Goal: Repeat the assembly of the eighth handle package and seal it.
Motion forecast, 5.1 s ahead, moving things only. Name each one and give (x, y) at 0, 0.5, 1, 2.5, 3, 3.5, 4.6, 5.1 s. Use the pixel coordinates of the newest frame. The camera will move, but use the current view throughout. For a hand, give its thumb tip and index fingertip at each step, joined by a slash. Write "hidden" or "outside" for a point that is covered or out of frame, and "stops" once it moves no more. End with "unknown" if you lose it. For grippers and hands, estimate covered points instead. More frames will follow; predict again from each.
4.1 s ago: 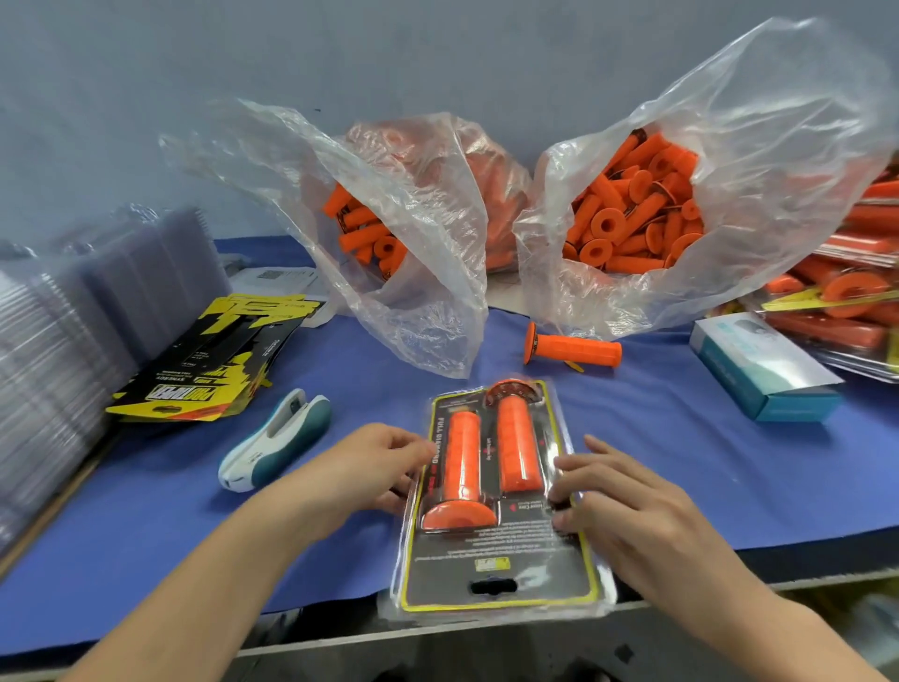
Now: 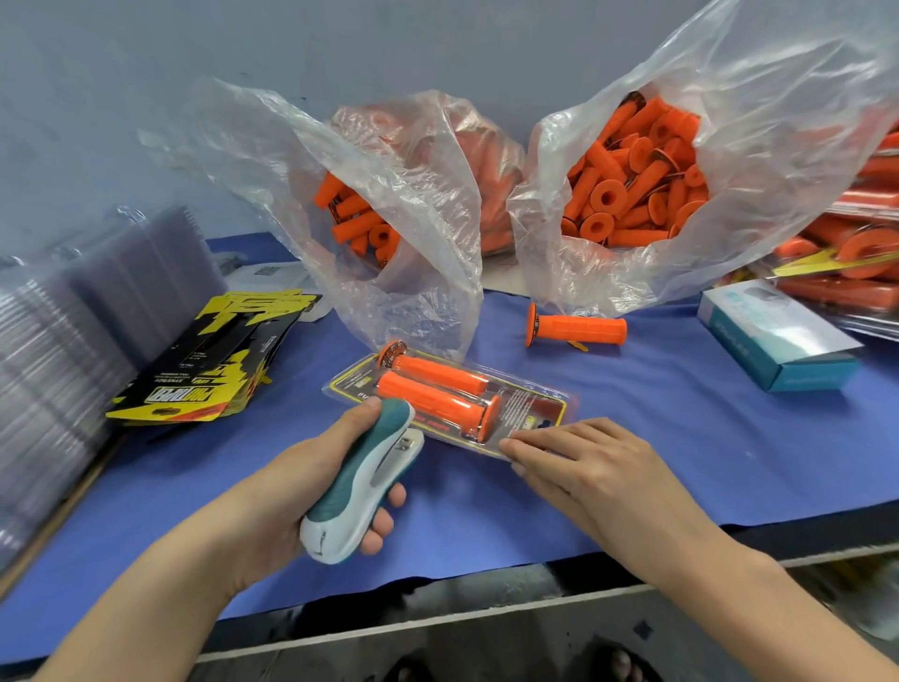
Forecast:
blister package of orange grips: (452, 402) (453, 407) (453, 404) (449, 402) (445, 405) (446, 409) (495, 386) (497, 402)
teal and white stapler: hidden (361, 478) (356, 472) (347, 451) (324, 451) (351, 461) (448, 485) (414, 482)
right hand: (525, 464)/(511, 452) (545, 467)/(505, 448) (533, 470)/(504, 446) (515, 445)/(489, 423) (532, 454)/(472, 438) (538, 461)/(473, 446) (447, 394)/(447, 435) (461, 400)/(432, 426)

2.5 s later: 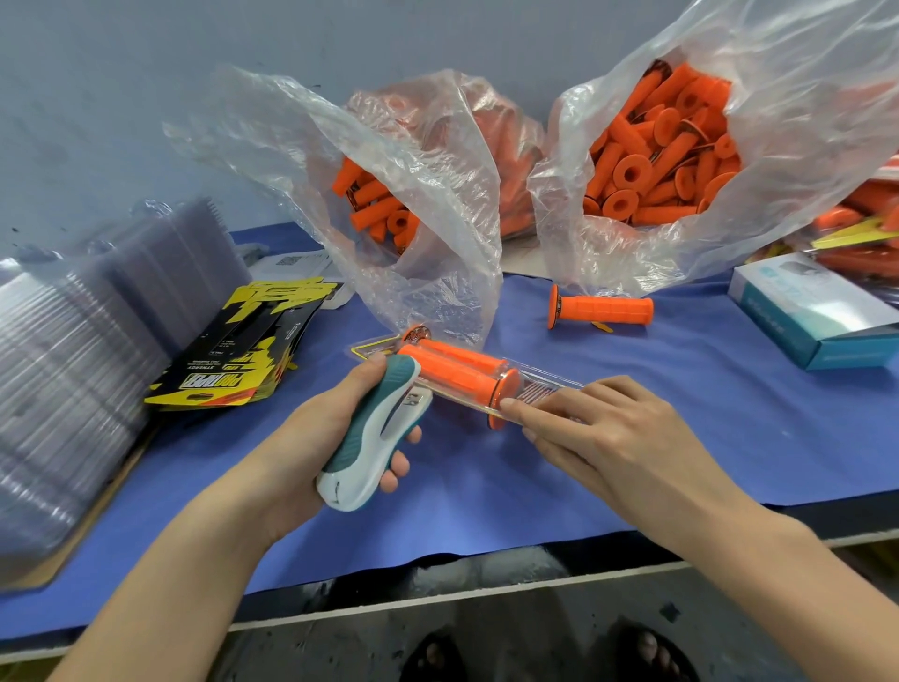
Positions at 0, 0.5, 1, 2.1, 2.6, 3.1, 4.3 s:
blister package of orange grips: (473, 382) (469, 386) (470, 390) (519, 367) (521, 383) (527, 385) outside
teal and white stapler: (374, 432) (351, 432) (377, 442) (473, 465) (440, 461) (275, 418) hidden
left hand: (391, 354)/(428, 401) (383, 361)/(405, 415) (410, 374)/(431, 424) (485, 378)/(513, 440) (475, 381)/(490, 456) (332, 384)/(299, 368) outside
right hand: (541, 424)/(513, 403) (558, 433)/(497, 418) (564, 441)/(497, 427) (471, 375)/(471, 416) (485, 381)/(456, 408) (497, 410)/(487, 406) outside

